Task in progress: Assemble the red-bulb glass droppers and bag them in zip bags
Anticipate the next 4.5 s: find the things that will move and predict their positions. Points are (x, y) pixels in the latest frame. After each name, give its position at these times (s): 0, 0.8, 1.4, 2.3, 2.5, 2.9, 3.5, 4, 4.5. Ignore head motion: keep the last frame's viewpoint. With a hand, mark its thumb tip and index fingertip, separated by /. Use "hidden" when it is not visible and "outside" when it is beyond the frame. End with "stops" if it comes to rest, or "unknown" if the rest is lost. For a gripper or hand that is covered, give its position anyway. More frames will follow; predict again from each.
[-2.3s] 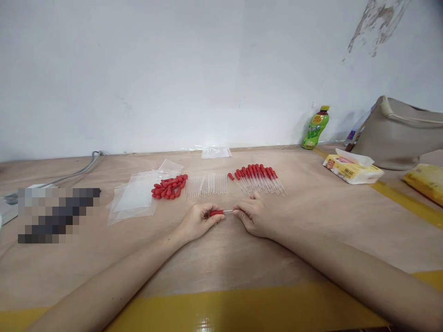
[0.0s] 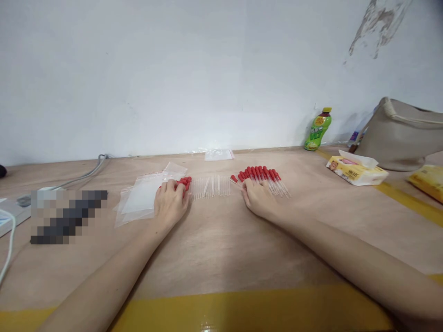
red rubber bulb: hidden (217, 211) (222, 207) (221, 211) (221, 211) (220, 214) (224, 204) (243, 169) hidden
clear glass dropper tube: (239, 187) (243, 194) (233, 207) (234, 210) (235, 210) (233, 214) (237, 208) (247, 177) hidden
left hand: (189, 193)/(184, 192) (217, 212)/(219, 210) (222, 208)/(224, 210) (226, 215)/(227, 213) (226, 215)/(227, 213) (227, 217)/(229, 216) (220, 210)/(220, 201) (219, 210)/(220, 208) (219, 211)/(220, 210)
right hand: (244, 189)/(243, 189) (253, 200)/(247, 198) (242, 212)/(238, 212) (242, 210)/(239, 211) (242, 209)/(240, 213) (239, 212)/(239, 218) (241, 207)/(242, 213) (247, 177)/(249, 182) (243, 177)/(248, 183)

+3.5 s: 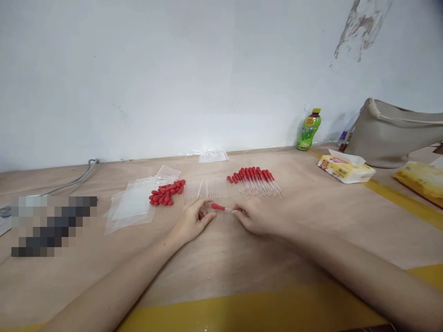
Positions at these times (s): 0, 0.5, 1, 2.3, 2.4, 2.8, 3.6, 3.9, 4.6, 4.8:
red rubber bulb: (218, 207) (238, 171) hidden hidden hidden hidden hidden hidden hidden hidden
clear glass dropper tube: (231, 210) (242, 178) hidden hidden hidden hidden hidden hidden hidden hidden
red rubber bulb: hidden hidden hidden (163, 188) (175, 179) (201, 208) (213, 209) (213, 213) (213, 221) (213, 221)
clear glass dropper tube: hidden hidden hidden (239, 193) (239, 195) (236, 200) (225, 209) (225, 212) (227, 219) (226, 219)
left hand: (215, 213)/(215, 204) (214, 213)/(215, 211) (214, 214)/(215, 213) (168, 186)/(166, 186) (174, 184)/(173, 184) (200, 212)/(205, 212) (218, 211)/(218, 211) (217, 216)/(218, 216) (222, 223)/(220, 222) (221, 223)/(220, 222)
right hand: (236, 209)/(237, 215) (241, 179)/(244, 183) (238, 179)/(243, 184) (246, 201)/(239, 196) (246, 201)/(239, 197) (245, 203)/(240, 202) (236, 210)/(232, 210) (235, 213)/(230, 215) (234, 217)/(232, 221) (232, 217)/(234, 223)

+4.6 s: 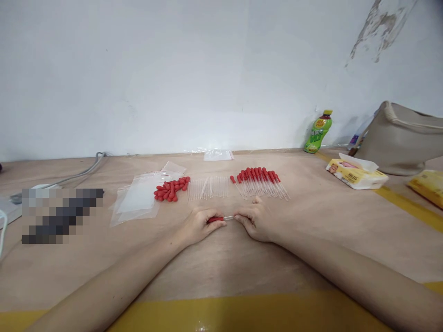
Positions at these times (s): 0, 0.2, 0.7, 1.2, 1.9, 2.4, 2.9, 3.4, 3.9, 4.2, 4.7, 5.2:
red rubber bulb: (216, 219) (216, 219) (218, 219) (224, 207) hidden hidden hidden hidden hidden hidden hidden hidden
clear glass dropper tube: (230, 218) (229, 218) (229, 218) (237, 209) hidden hidden hidden hidden hidden hidden hidden hidden
red rubber bulb: hidden hidden hidden hidden hidden hidden hidden hidden (186, 185) (219, 212) (223, 211) (220, 209)
clear glass dropper tube: hidden hidden hidden hidden hidden hidden (228, 178) (242, 194) (241, 196) (241, 196) (235, 204) (231, 209)
left hand: (225, 222)/(223, 220) (224, 222)/(223, 221) (226, 222)/(225, 221) (224, 220)/(221, 203) (222, 217)/(220, 213) (221, 216)/(220, 214) (218, 212)/(218, 215) (184, 187)/(182, 187) (187, 188)/(185, 188) (211, 213)/(214, 212) (223, 210)/(224, 213) (222, 210)/(224, 209)
right hand: (238, 216)/(235, 220) (236, 216)/(237, 223) (233, 216)/(236, 227) (241, 206)/(243, 212) (247, 179)/(251, 185) (230, 184)/(234, 186) (232, 184)/(235, 186) (248, 202)/(249, 203) (249, 201)/(246, 202) (249, 201)/(242, 199) (244, 207)/(240, 208) (239, 214)/(234, 214)

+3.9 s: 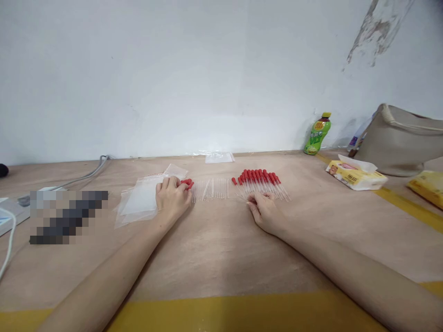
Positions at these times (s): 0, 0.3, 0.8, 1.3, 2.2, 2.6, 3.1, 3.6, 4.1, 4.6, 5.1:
red rubber bulb: (188, 186) (221, 213) (225, 212) (223, 210) (221, 212) (220, 215) (220, 217) (240, 182) (238, 172) (240, 181) (240, 181)
clear glass dropper tube: (243, 197) (242, 198) (237, 205) (234, 210) (235, 211) (234, 214) (232, 216) (249, 189) (242, 181) (243, 191) hidden
left hand: (190, 189)/(188, 190) (213, 214)/(216, 213) (225, 211)/(226, 214) (224, 211)/(226, 210) (227, 218)/(227, 214) (227, 219)/(227, 218) (226, 219)/(228, 218) (222, 213)/(223, 207) (223, 215)/(223, 214) stops
right hand: (251, 203)/(248, 203) (251, 202)/(244, 201) (246, 208)/(242, 209) (241, 215)/(236, 215) (244, 213)/(241, 213) (241, 214)/(239, 218) (236, 215)/(237, 221) (250, 193)/(252, 201) (240, 180)/(244, 185) (242, 182)/(247, 186) (230, 185)/(232, 187)

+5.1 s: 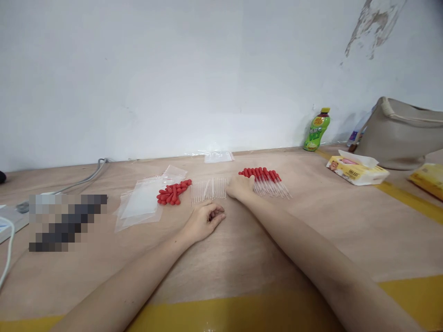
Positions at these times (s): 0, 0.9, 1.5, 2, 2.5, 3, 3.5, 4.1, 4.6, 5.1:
red rubber bulb: hidden hidden (218, 212) (220, 206) (222, 212) (221, 212) (222, 216) (230, 206) (235, 174) hidden
clear glass dropper tube: hidden (247, 192) (245, 197) (236, 206) (234, 211) (233, 211) (235, 215) (243, 206) (239, 183) hidden
left hand: (224, 215)/(224, 214) (177, 196)/(171, 200) (215, 214)/(214, 214) (222, 208)/(224, 208) (226, 214)/(226, 214) (227, 215)/(227, 213) (228, 221)/(229, 219) (224, 217)/(225, 206) (223, 217)/(227, 215) (223, 218)/(227, 216)
right hand: (230, 185)/(232, 186) (255, 198)/(250, 190) (252, 202)/(249, 202) (245, 208)/(242, 210) (241, 213)/(236, 216) (241, 212)/(237, 213) (241, 214)/(239, 218) (247, 205)/(247, 209) (238, 181)/(241, 185) (229, 185)/(232, 186)

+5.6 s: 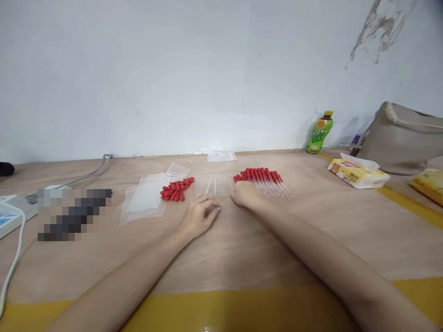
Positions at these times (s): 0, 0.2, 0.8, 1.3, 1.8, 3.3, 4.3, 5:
red rubber bulb: hidden hidden (196, 191) (224, 212) (223, 206) (224, 215) (236, 180) hidden
clear glass dropper tube: (232, 185) (237, 191) (245, 196) (240, 201) (236, 207) (236, 214) (241, 186) hidden
left hand: (218, 208)/(219, 209) (201, 195)/(196, 198) (194, 195)/(193, 196) (226, 214)/(228, 213) (226, 208)/(226, 209) (231, 219)/(231, 217) (225, 216)/(227, 212) (225, 217)/(227, 215)
right hand: (233, 190)/(236, 191) (242, 197)/(244, 197) (252, 202)/(251, 203) (250, 204)/(244, 203) (244, 211)/(240, 211) (239, 212)/(241, 219) (242, 183)/(245, 188) (226, 185)/(228, 186)

